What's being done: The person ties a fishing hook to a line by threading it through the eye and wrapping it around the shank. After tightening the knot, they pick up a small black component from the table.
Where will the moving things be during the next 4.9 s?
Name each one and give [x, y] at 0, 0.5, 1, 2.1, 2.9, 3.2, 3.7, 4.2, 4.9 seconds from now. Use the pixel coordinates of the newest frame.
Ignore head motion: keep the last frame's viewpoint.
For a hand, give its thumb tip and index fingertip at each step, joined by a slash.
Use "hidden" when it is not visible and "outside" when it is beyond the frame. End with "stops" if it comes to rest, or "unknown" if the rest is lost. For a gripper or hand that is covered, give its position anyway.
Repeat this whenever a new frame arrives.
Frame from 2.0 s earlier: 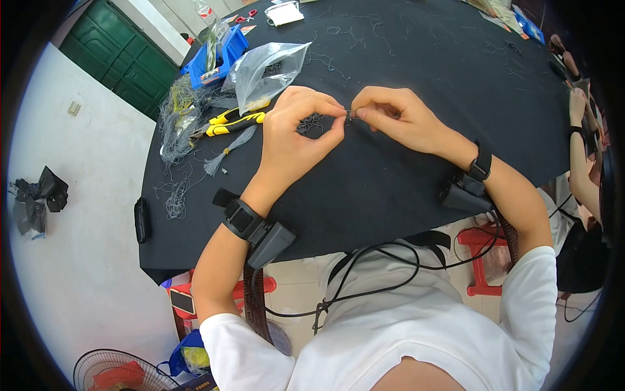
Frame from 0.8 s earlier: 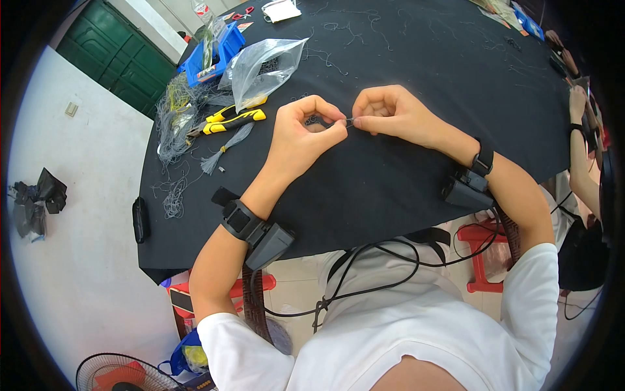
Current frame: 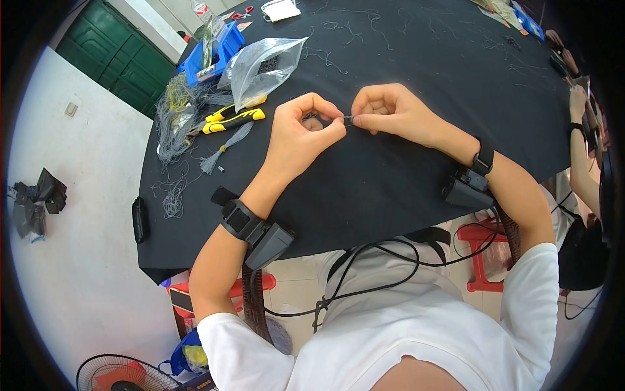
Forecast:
small fishing hook: [348, 120] [348, 120] [348, 120] [336, 108] [348, 116] [349, 117] [346, 111] [338, 107] [352, 118]
thin gray fishing line: [350, 117] [350, 117] [350, 117] [342, 122] [360, 119] [360, 120] [355, 129] [343, 118] [361, 116]
left hand: [341, 122]/[337, 119] [338, 123]/[335, 120] [340, 123]/[336, 118] [330, 111]/[330, 108] [342, 120]/[340, 113] [342, 122]/[339, 115] [338, 115]/[335, 109] [331, 110]/[329, 106] [345, 125]/[342, 117]
right hand: [357, 122]/[357, 123] [356, 121]/[357, 123] [357, 122]/[356, 123] [357, 122]/[355, 121] [360, 100]/[358, 101] [361, 103]/[359, 104] [354, 119]/[353, 121] [354, 121]/[355, 121] [361, 101]/[358, 100]

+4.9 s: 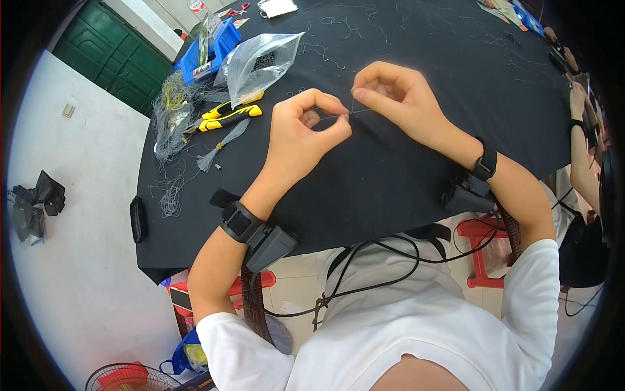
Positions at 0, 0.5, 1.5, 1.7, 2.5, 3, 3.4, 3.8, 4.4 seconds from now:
small fishing hook: [351, 113] [340, 99] stops
thin gray fishing line: [359, 111] [340, 124] [345, 125] [347, 129] [352, 128] [351, 126] [348, 121] [351, 118] [355, 129]
left hand: [343, 121]/[340, 113] [331, 105]/[329, 99] stops
right hand: [359, 96]/[357, 95] [353, 115]/[350, 125] [357, 115]/[345, 114] [357, 102]/[344, 101] [356, 100]/[350, 103] [356, 102]/[349, 104] [354, 110]/[353, 111] [356, 104]/[357, 105] [354, 114]/[355, 116]

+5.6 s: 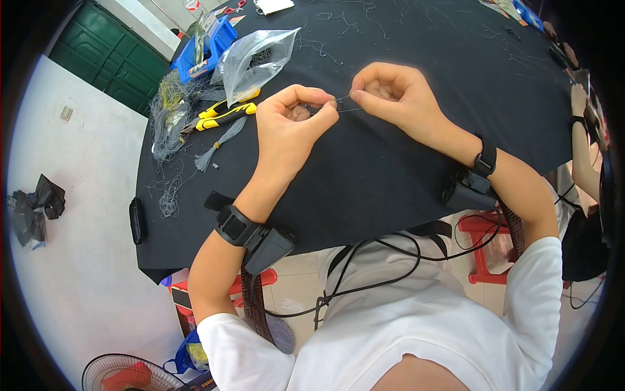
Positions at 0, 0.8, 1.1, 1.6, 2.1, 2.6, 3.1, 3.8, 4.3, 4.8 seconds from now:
small fishing hook: [340, 101] [339, 98] [339, 99] [339, 100] [339, 101] [350, 109] [341, 100] [339, 100] [341, 100] [353, 109]
thin gray fishing line: [350, 110] [349, 121] [348, 120] [348, 120] [351, 117] [360, 139] [350, 148] [346, 122] [352, 117] [362, 111]
left hand: [331, 106]/[329, 99] [332, 104]/[330, 99] [331, 104]/[330, 99] [333, 106]/[331, 101] [334, 108]/[331, 102] [338, 117]/[338, 109] [335, 104]/[333, 98] [331, 104]/[329, 98] [336, 108]/[335, 101] [345, 118]/[344, 109]
right hand: [357, 97]/[356, 98] [353, 104]/[350, 103] [355, 104]/[351, 102] [354, 104]/[351, 102] [358, 101]/[355, 98] [356, 106]/[354, 109] [349, 121]/[353, 123] [351, 110]/[354, 109] [357, 102]/[354, 95] [360, 94]/[357, 88]

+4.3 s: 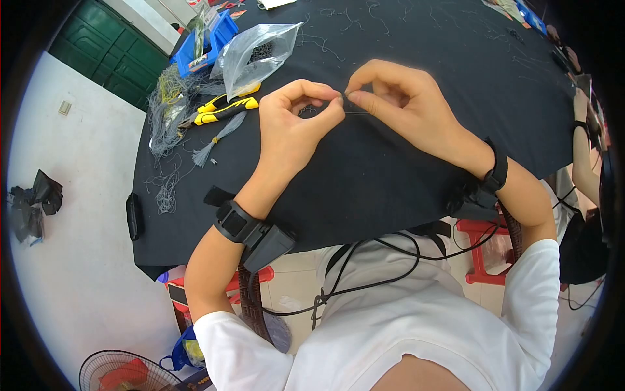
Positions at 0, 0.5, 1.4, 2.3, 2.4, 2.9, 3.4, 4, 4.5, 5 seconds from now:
small fishing hook: [344, 96] [356, 106] [345, 96] [345, 97] [344, 97] [343, 96] [342, 94] [345, 96] stops
thin gray fishing line: [355, 113] [366, 108] [356, 128] [358, 123] [357, 123] [352, 116] [351, 111] [349, 120] [348, 123] [357, 136]
left hand: [339, 104]/[337, 97] [348, 115]/[347, 105] [337, 103]/[334, 97] [339, 104]/[335, 94] [339, 102]/[335, 94] [336, 100]/[332, 95] [338, 99]/[332, 91] [338, 100]/[335, 93] stops
right hand: [361, 98]/[358, 91] [364, 90]/[361, 83] [360, 87]/[356, 87] [358, 98]/[354, 98] [356, 102]/[353, 102] [361, 102]/[361, 101] [368, 108]/[370, 105] [360, 111]/[363, 108] [360, 116]/[364, 114] [350, 114]/[350, 116]

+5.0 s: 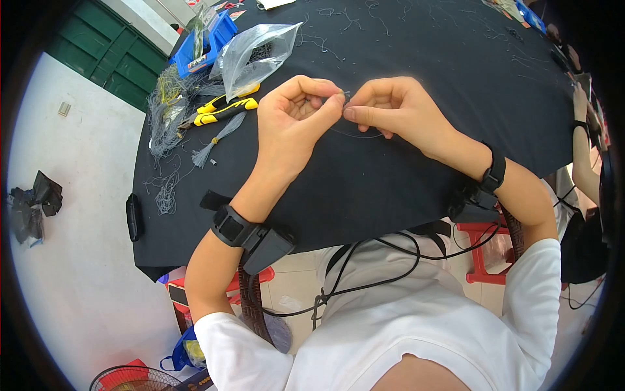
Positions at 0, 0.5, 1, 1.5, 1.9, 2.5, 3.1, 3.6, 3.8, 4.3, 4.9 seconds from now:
small fishing hook: [348, 95] [351, 97] [350, 98] [346, 96] [339, 92] [345, 96] [358, 105] [355, 100] [351, 96] [345, 93] [366, 109]
thin gray fishing line: [357, 137] [363, 142] [364, 134] [363, 122] [352, 113] [362, 108] [371, 131] [355, 151] [356, 151] [352, 123] [372, 104]
left hand: [341, 100]/[337, 90] [343, 102]/[341, 92] [340, 102]/[339, 95] [338, 98]/[337, 92] [331, 93]/[329, 87] [339, 99]/[336, 91] [345, 109]/[345, 97] [342, 100]/[343, 90] [340, 96]/[338, 87] [339, 99]/[335, 91] [357, 120]/[356, 111]
right hand: [350, 115]/[350, 117] [357, 98]/[350, 99] [364, 83]/[355, 80] [366, 87]/[359, 83] [368, 97]/[367, 97] [369, 83]/[365, 79] [362, 91]/[358, 91] [351, 119]/[351, 127] [351, 124]/[353, 131] [362, 113]/[368, 113] [369, 85]/[370, 81]

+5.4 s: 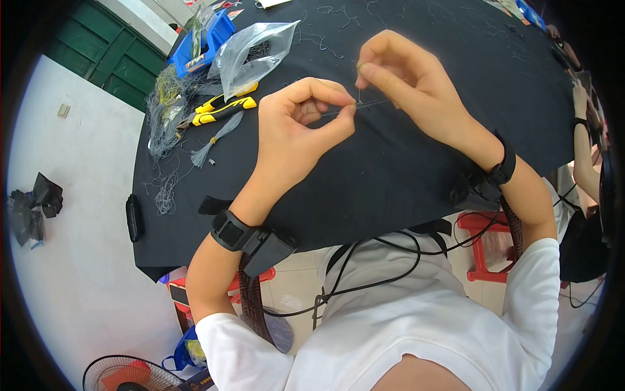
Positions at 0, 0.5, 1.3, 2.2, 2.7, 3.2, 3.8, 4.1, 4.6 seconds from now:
small fishing hook: [358, 103] [357, 103] [346, 92] [338, 89] [347, 93] stops
thin gray fishing line: [370, 105] [367, 108] [358, 106] [352, 136] [357, 124] [361, 122] [361, 126] [359, 118] [358, 125]
left hand: [351, 114]/[350, 104] [345, 112]/[346, 99] [338, 100]/[334, 91] [331, 96]/[330, 89] [337, 99]/[337, 92] stops
right hand: [367, 72]/[364, 68] [368, 73]/[365, 73] [366, 88]/[367, 88] [358, 108]/[359, 111] [359, 96]/[354, 98] [372, 71]/[359, 73] [359, 95]/[352, 94] [363, 94]/[353, 87] [357, 96]/[353, 93]

